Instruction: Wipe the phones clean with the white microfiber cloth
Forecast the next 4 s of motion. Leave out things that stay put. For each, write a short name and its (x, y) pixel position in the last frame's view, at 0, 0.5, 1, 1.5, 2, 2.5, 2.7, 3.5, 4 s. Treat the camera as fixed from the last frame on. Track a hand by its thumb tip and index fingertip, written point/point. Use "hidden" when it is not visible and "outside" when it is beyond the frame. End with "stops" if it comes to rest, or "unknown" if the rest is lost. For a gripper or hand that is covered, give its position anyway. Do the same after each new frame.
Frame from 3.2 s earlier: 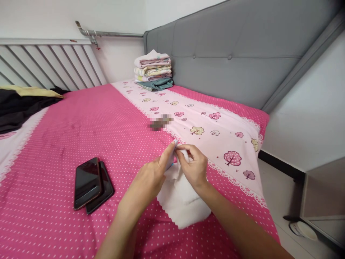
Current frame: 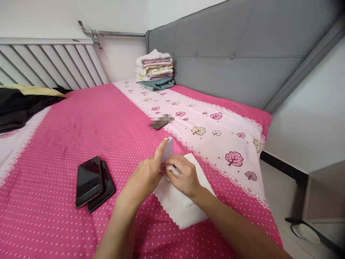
lavender phone: (168, 151) (168, 153) (171, 153) (170, 150) (173, 151) (174, 155) (174, 154) (169, 154) (168, 153)
left hand: (162, 169)/(166, 142) (162, 170)/(167, 142) (164, 172)/(172, 143) (161, 170)/(168, 143) (162, 171)/(171, 145) (161, 172)/(174, 146) (161, 172)/(174, 146) (165, 170)/(169, 143) (164, 170)/(168, 142)
right hand: (169, 168)/(164, 167) (176, 159)/(171, 155) (175, 154)/(176, 149) (170, 166)/(165, 164) (174, 161)/(169, 159) (181, 152)/(179, 148) (181, 151)/(180, 146) (175, 159)/(174, 157) (174, 161)/(172, 159)

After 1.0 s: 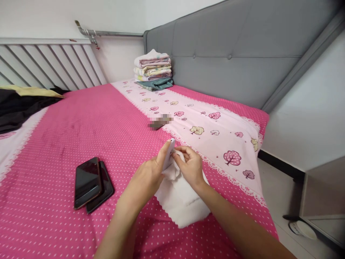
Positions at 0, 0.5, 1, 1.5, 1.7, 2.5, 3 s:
right hand: (174, 154)/(175, 149) (169, 165)/(164, 164) (172, 161)/(167, 159) (179, 152)/(177, 147) (179, 151)/(178, 146) (174, 158)/(173, 157) (173, 161)/(171, 159)

